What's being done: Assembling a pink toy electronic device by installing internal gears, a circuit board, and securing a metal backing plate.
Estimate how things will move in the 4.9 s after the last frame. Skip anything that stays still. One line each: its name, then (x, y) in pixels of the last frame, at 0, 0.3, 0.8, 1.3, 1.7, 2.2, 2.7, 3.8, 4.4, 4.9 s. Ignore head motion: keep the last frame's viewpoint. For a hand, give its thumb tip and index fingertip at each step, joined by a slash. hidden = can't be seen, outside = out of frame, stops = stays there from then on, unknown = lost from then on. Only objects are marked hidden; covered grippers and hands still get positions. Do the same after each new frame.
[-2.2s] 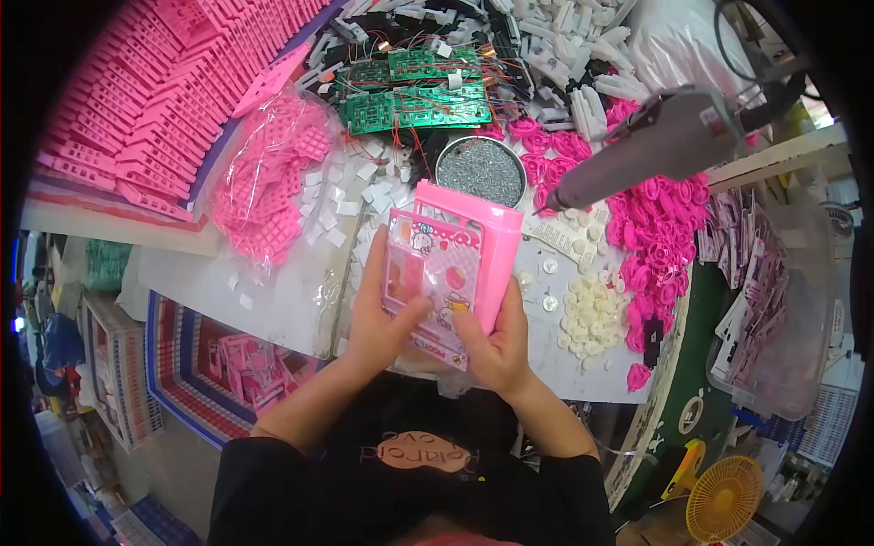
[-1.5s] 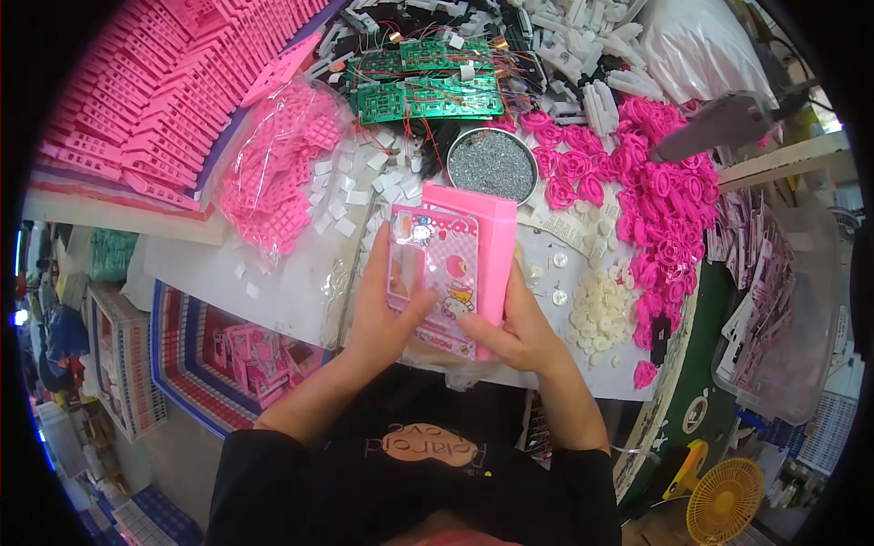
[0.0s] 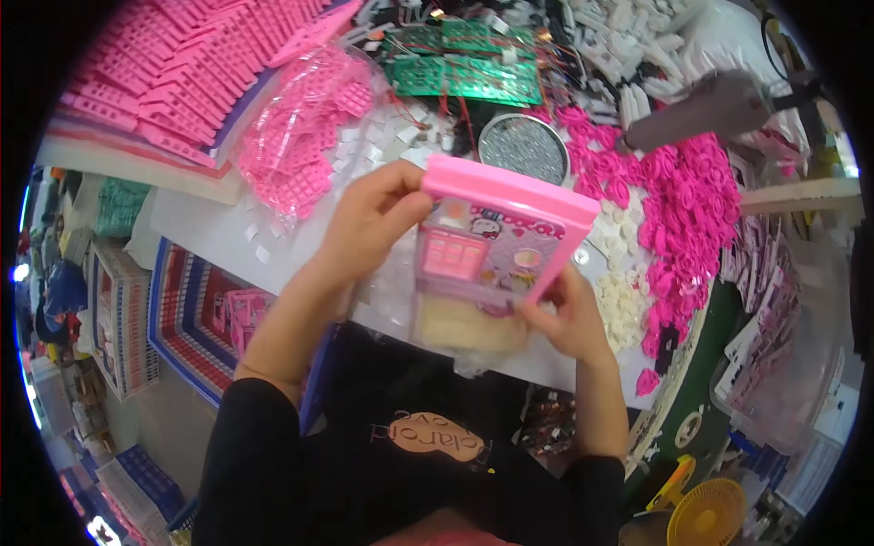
pink plastic toy casing: (497, 235) (484, 292) (479, 279) stops
gray electric screwdriver: (699, 112) (699, 112) (699, 112) (699, 112) (699, 112) (699, 112) (699, 112) (679, 131) (651, 317) (625, 345)
small white gear: hidden hidden hidden hidden (521, 303) (500, 299) hidden (498, 299) stops
left hand: (424, 205)/(432, 199) (423, 330)/(439, 315) (459, 350)/(476, 318) (459, 346)/(481, 321) (510, 309)/(507, 309) (467, 325)/(479, 298) (466, 324)/(479, 298) (530, 172)/(523, 168) (505, 297)/(507, 292) (497, 326)/(500, 310)
right hand: (518, 301)/(520, 258) (528, 298)/(516, 260) (519, 311)/(528, 263) (600, 273)/(603, 266) (522, 306)/(519, 296) (508, 298)/(515, 288) (509, 295)/(515, 286) (645, 133)/(640, 91) (584, 330)/(619, 255) (557, 352)/(578, 305)

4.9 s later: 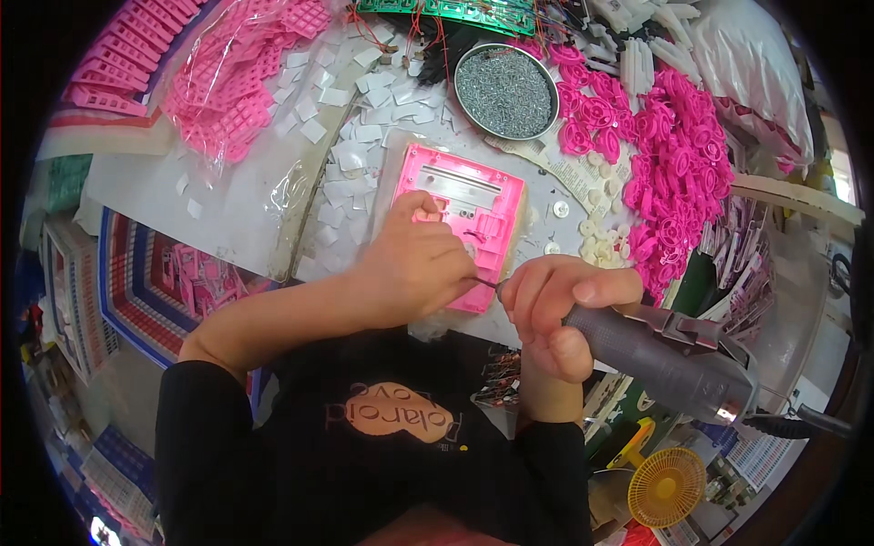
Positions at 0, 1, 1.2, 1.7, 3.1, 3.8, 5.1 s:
gray electric screwdriver: (642, 351) (688, 287) (702, 269) (793, 162) stops
pink button keypad: hidden hidden (251, 107) (269, 99) hidden (422, 231) (422, 231)
wired circuit board with brown back: hidden outside outside outside outside outside (400, 183)
left hand: (466, 286)/(471, 268) (368, 167)/(375, 149) (248, 124)/(245, 106) (273, 114)/(262, 96) (382, 19)/(358, 18) outside (398, 202)/(419, 193)
right hand: (553, 344)/(585, 288) (603, 269)/(626, 207) (636, 249)/(652, 199) (674, 250)/(737, 245) (401, 312)/(414, 222) (408, 300)/(417, 218) (522, 175)/(477, 157)

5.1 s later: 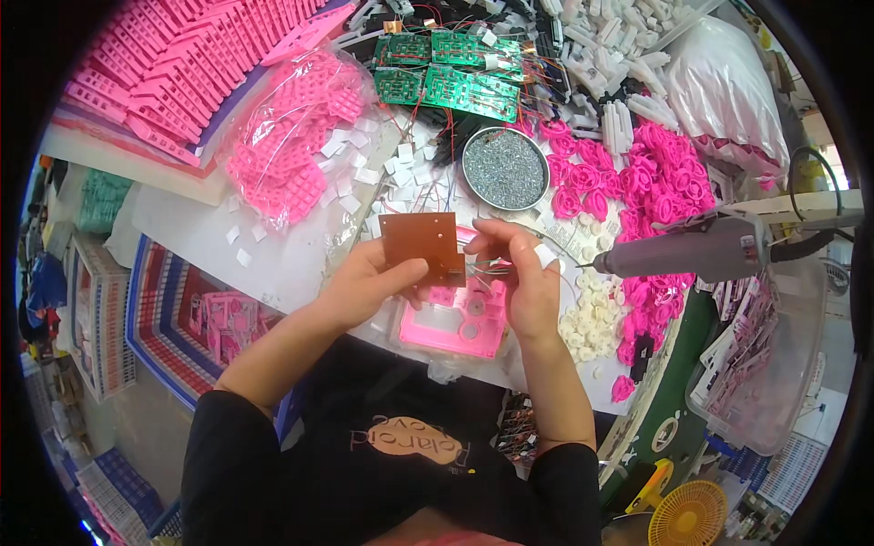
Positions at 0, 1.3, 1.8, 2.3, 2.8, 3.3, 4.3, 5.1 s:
wired circuit board with brown back: (421, 247) (400, 234) (413, 252) (426, 276) (456, 358) (456, 366) (442, 275) (444, 277)
left hand: (419, 263)/(436, 256) (398, 249)/(414, 216) (400, 260)/(429, 246) (417, 291)/(439, 284) (432, 371)/(455, 354) (435, 383)/(453, 369) (425, 346)/(435, 301) (414, 319)/(420, 300)
right hand: (513, 237)/(479, 226) (475, 289)/(483, 271) (459, 276)/(449, 260) (490, 300)/(485, 288) (546, 384)/(561, 341) (466, 383)/(453, 355) (464, 273)/(477, 231) (437, 331)/(442, 284)

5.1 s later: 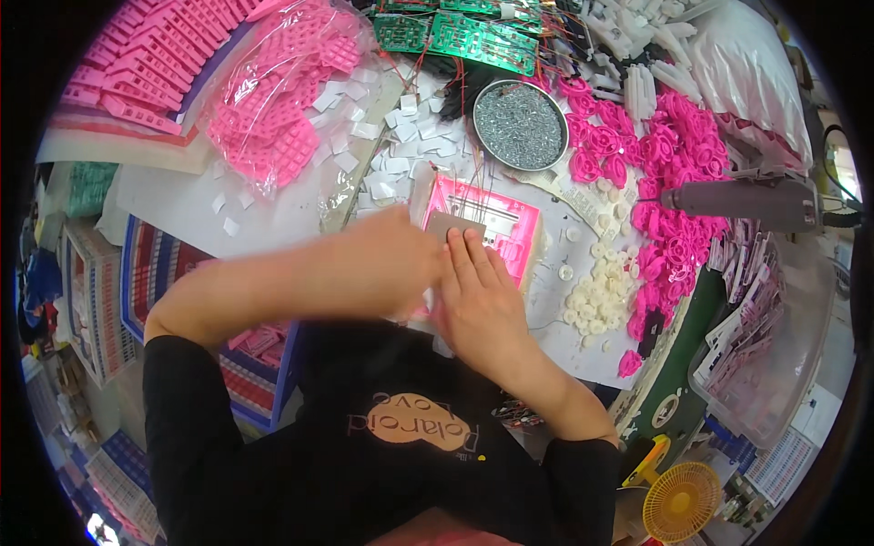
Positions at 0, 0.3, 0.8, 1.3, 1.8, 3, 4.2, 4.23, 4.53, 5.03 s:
gray electric screwdriver: (744, 202) (744, 202) (744, 202) (744, 202) (673, 198) (559, 276) (608, 307) (608, 309) (630, 290) (567, 302)
left hand: (417, 288)/(423, 267) (509, 138)/(505, 134) (536, 112)/(520, 106) (451, 267)/(441, 261) (447, 270)/(443, 267) (451, 279)/(446, 272) (462, 279)/(459, 269) (462, 279)/(459, 269) (512, 165)/(508, 157) (512, 129)/(511, 132)
right hand: (442, 300)/(448, 249) (443, 295)/(447, 248) (451, 291)/(448, 248) (497, 305)/(496, 261) (647, 204)/(650, 133) (482, 271)/(507, 243) (536, 320)/(557, 269) (536, 320)/(558, 269) (565, 282)/(576, 245) (477, 295)/(500, 264)

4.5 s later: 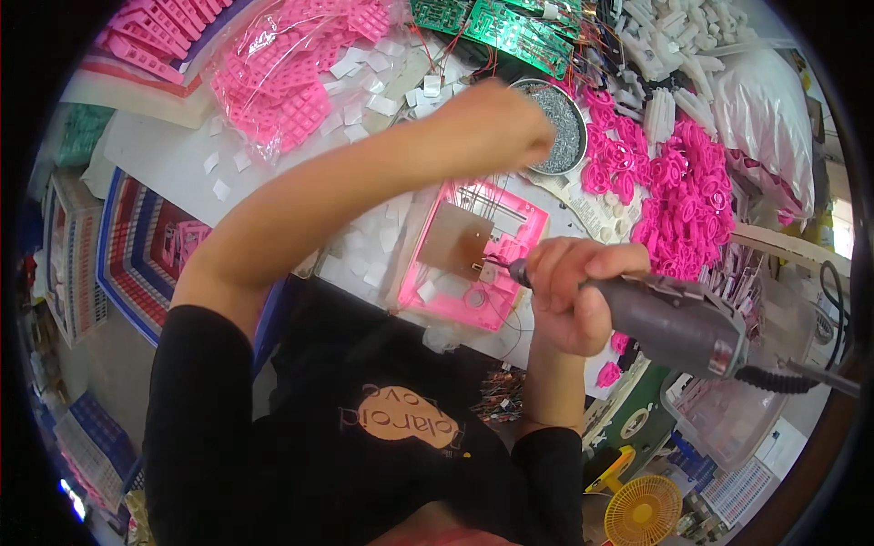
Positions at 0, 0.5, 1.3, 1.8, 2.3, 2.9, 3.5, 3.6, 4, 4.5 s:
gray electric screwdriver: (645, 314) (584, 318) (605, 334) (602, 332) (576, 245) (640, 228) (771, 211) stops
left hand: (530, 166)/(526, 157) (532, 129)/(529, 132) (440, 276)/(440, 270) (440, 269)/(435, 261) (427, 308)/(435, 291) (446, 279)/(441, 269) (437, 272)/(444, 262) (434, 276)/(443, 265) (438, 279)/(442, 266) (441, 271)/(445, 260)
right hand: (588, 299)/(601, 263) (493, 298)/(521, 270) (513, 335)/(535, 288) (498, 321)/(528, 277) (466, 214)/(496, 196) (529, 206)/(573, 149) (461, 268)/(463, 256) (460, 269)/(463, 259) stops

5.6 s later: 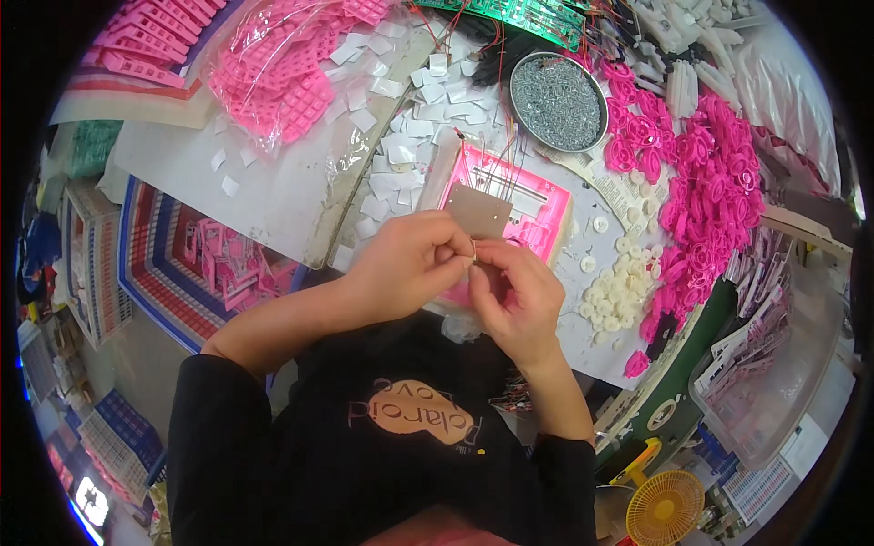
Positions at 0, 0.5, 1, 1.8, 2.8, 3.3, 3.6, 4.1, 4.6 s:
left hand: (461, 263)/(459, 257) (457, 251)/(459, 250) (453, 262)/(459, 253) (410, 303)/(423, 300) (472, 235)/(479, 227) (451, 238)/(460, 231) (464, 267)/(475, 258) (472, 313)/(486, 296) (452, 311)/(470, 303)
right hand: (475, 272)/(482, 257) (464, 287)/(468, 272) (462, 280)/(457, 264) (467, 305)/(455, 273) (461, 312)/(448, 275) (455, 300)/(445, 261) (466, 298)/(462, 264) (511, 318)/(517, 309) (513, 327)/(513, 315)

